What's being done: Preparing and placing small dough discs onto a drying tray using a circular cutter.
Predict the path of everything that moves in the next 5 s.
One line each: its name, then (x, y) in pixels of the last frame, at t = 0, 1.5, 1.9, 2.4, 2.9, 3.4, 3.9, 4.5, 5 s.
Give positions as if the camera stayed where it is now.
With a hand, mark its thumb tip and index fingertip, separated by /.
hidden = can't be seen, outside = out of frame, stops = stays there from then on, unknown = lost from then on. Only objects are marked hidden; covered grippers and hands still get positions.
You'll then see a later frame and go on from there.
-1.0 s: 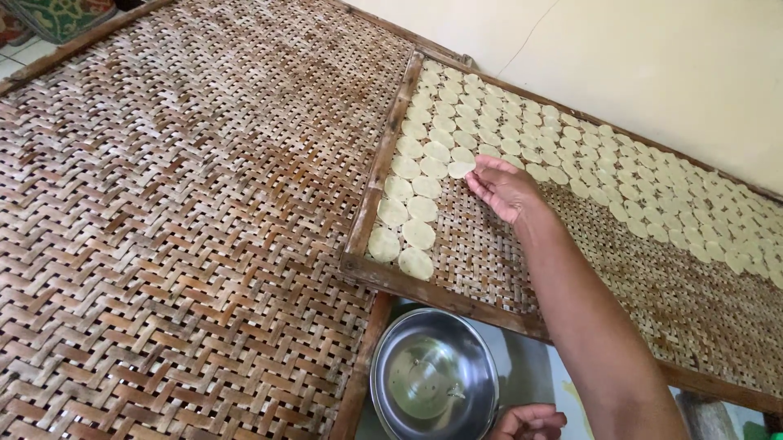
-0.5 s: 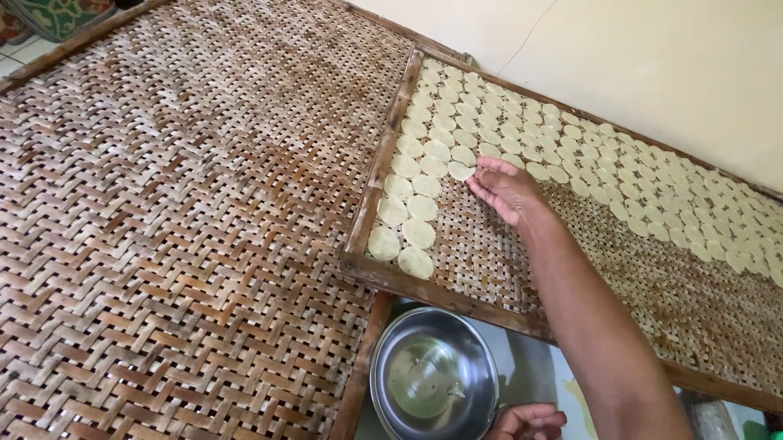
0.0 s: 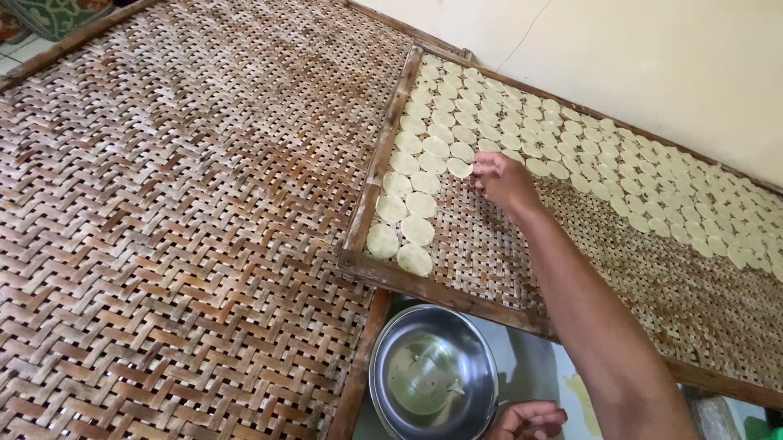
small round dough disc: hidden (597, 419) (598, 420) (600, 421) (611, 424) (654, 394) (541, 253) (447, 170) (453, 176)
left hand: (539, 431)/(548, 411) outside/(544, 439) outside outside outside/(544, 438) outside outside/(546, 427) (543, 438)/(545, 420) (542, 437)/(544, 420)
right hand: (488, 181)/(477, 158) (603, 429)/(600, 417) (598, 432)/(596, 404) (614, 421)/(608, 394) (617, 429)/(618, 392) (678, 396)/(665, 358) (561, 242)/(548, 228) (467, 174)/(464, 160) (470, 182)/(469, 167)

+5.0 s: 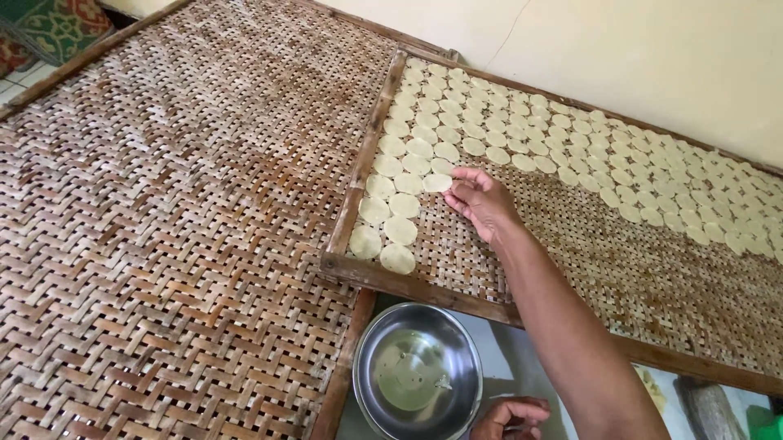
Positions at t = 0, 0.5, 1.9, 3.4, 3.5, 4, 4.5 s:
flat ragged dough piece: (589, 385) (589, 385) (589, 385) (571, 369) (572, 372) (557, 359) (553, 358)
left hand: (536, 437)/(537, 419) (535, 433)/(537, 417) (518, 429)/(527, 409) (553, 360)/(537, 338) (557, 362)/(542, 337) (540, 350)/(529, 332) (538, 357)/(520, 336)
right hand: (453, 188)/(453, 173) (456, 189)/(455, 173) (680, 412)/(663, 398) (612, 420)/(606, 393) (606, 409)/(607, 401) outside/(714, 431) outside/(669, 416)

